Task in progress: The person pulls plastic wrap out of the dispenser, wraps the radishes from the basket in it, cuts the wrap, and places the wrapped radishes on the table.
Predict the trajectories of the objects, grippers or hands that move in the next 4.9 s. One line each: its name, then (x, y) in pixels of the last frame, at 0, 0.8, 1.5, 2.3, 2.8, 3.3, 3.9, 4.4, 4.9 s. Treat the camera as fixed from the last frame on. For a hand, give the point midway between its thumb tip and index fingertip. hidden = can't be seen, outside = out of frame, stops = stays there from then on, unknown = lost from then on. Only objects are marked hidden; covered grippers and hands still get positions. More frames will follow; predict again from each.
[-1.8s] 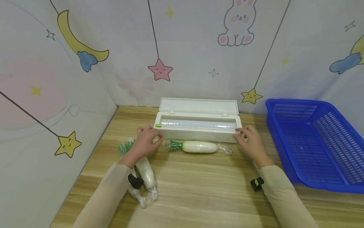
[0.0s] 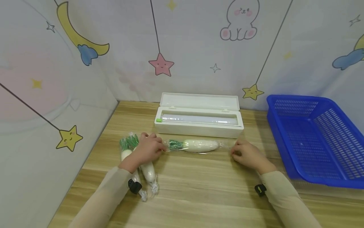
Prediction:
white radish with green top: (197, 146) (197, 146) (197, 138) (198, 139) (203, 142) (202, 154) (202, 160) stops
left hand: (161, 149) (163, 146) (166, 138) (168, 142) (170, 142) (167, 155) (165, 157) (166, 154) (166, 159)
right hand: (228, 154) (225, 147) (216, 139) (219, 144) (227, 147) (227, 160) (229, 167) (232, 172) (231, 170)

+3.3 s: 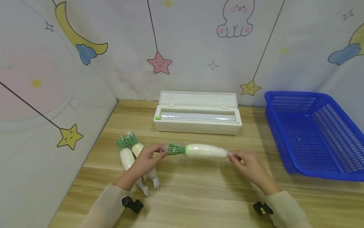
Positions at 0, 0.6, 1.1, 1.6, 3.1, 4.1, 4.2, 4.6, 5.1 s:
white radish with green top: (201, 151) (200, 156) (201, 159) (201, 158) (202, 159) (204, 166) stops
left hand: (166, 152) (164, 154) (165, 151) (165, 156) (165, 157) (171, 161) stops
right hand: (225, 156) (227, 163) (230, 167) (229, 166) (228, 160) (228, 167) stops

